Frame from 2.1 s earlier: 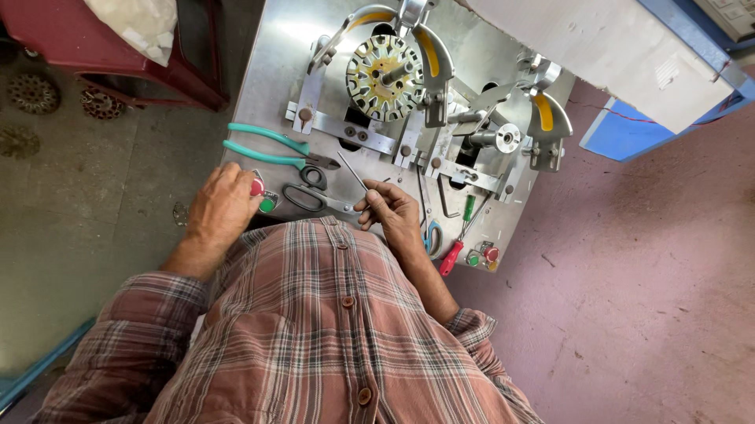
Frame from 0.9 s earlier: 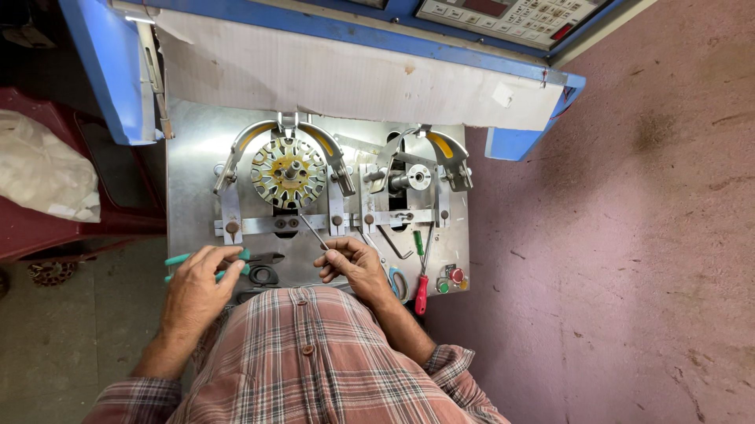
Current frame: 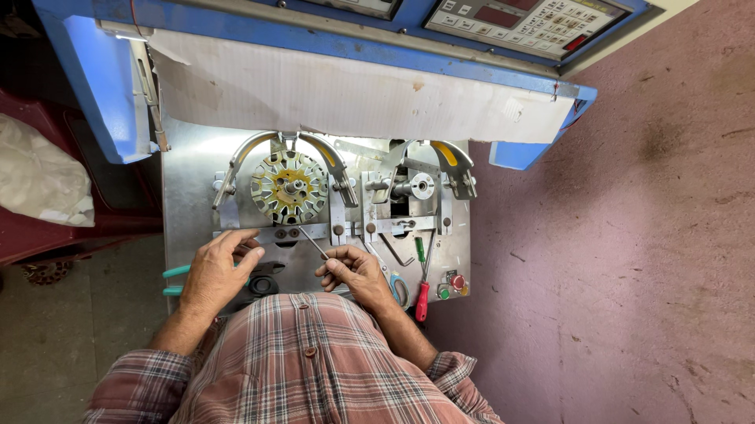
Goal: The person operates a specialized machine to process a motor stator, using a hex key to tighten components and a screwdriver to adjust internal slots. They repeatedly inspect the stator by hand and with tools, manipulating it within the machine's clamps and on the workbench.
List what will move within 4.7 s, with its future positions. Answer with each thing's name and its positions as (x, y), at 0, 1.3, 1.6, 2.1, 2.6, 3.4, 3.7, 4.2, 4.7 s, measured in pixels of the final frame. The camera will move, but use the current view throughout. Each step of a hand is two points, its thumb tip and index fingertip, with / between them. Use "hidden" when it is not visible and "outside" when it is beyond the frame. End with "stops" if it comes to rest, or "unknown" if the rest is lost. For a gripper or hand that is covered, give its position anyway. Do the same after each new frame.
long steel hex key: (315, 245) (326, 226) (331, 225) (339, 222) (334, 216) (329, 224) stops
round slotted motor stator with shaft: (289, 186) (290, 184) (290, 191) (288, 189) (287, 198) stops
left hand: (260, 251)/(256, 233) (274, 224)/(256, 175) (274, 221)/(273, 196) (263, 226)/(266, 197) (280, 216)/(281, 202) stops
right hand: (331, 261)/(326, 256) (333, 236)/(331, 232) (336, 237)/(334, 231) (341, 233)/(339, 229) (339, 225)/(337, 221) (335, 237)/(333, 234) stops

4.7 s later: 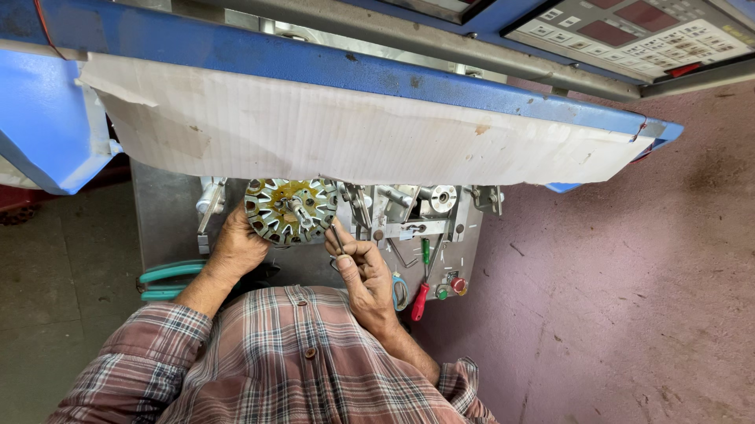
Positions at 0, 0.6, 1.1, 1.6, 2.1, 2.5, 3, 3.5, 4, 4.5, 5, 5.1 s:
long steel hex key: (339, 243) (337, 246) (344, 250) (320, 271) (307, 277) (300, 281) (298, 290) (297, 273) (302, 277) (310, 283) stops
round slotted motor stator with shaft: (290, 206) (289, 207) (293, 205) (294, 189) (289, 187) (289, 189) (291, 190) (283, 186) (286, 184) (289, 176) stops
left hand: (282, 222)/(282, 204) (279, 223)/(282, 206) (282, 222)/(285, 207) (283, 209)/(272, 185) (278, 211)/(273, 192) (278, 213)/(271, 190) (280, 215)/(272, 189) (271, 207)/(264, 180) (275, 205)/(272, 180) (280, 255)/(273, 175) stops
right hand: (343, 259)/(340, 253) (341, 263)/(340, 256) (345, 262)/(343, 256) (328, 280)/(324, 272) (299, 259)/(299, 246) (294, 266)/(295, 251) (291, 266)/(296, 247) (300, 263)/(290, 254) (290, 269)/(305, 255) (296, 264)/(313, 254) (298, 262)/(308, 261) (298, 265)/(310, 259)

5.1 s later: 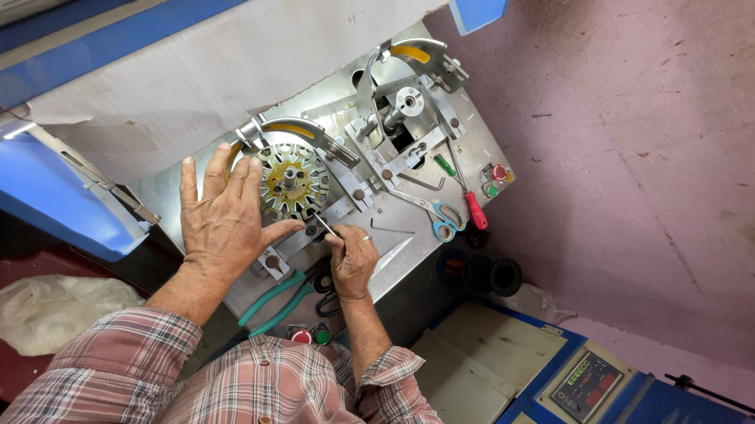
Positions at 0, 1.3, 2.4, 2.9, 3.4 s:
long steel hex key: (326, 225) (325, 222) (319, 268) (290, 279) (247, 293)
left hand: (300, 232)/(254, 164) (300, 231)/(251, 160) (227, 366)/(208, 345) outside/(119, 414) unknown
right hand: (324, 232)/(335, 225) (332, 225)/(333, 244) (345, 264)/(349, 260) (309, 267)/(319, 258) (174, 348)/(181, 338)

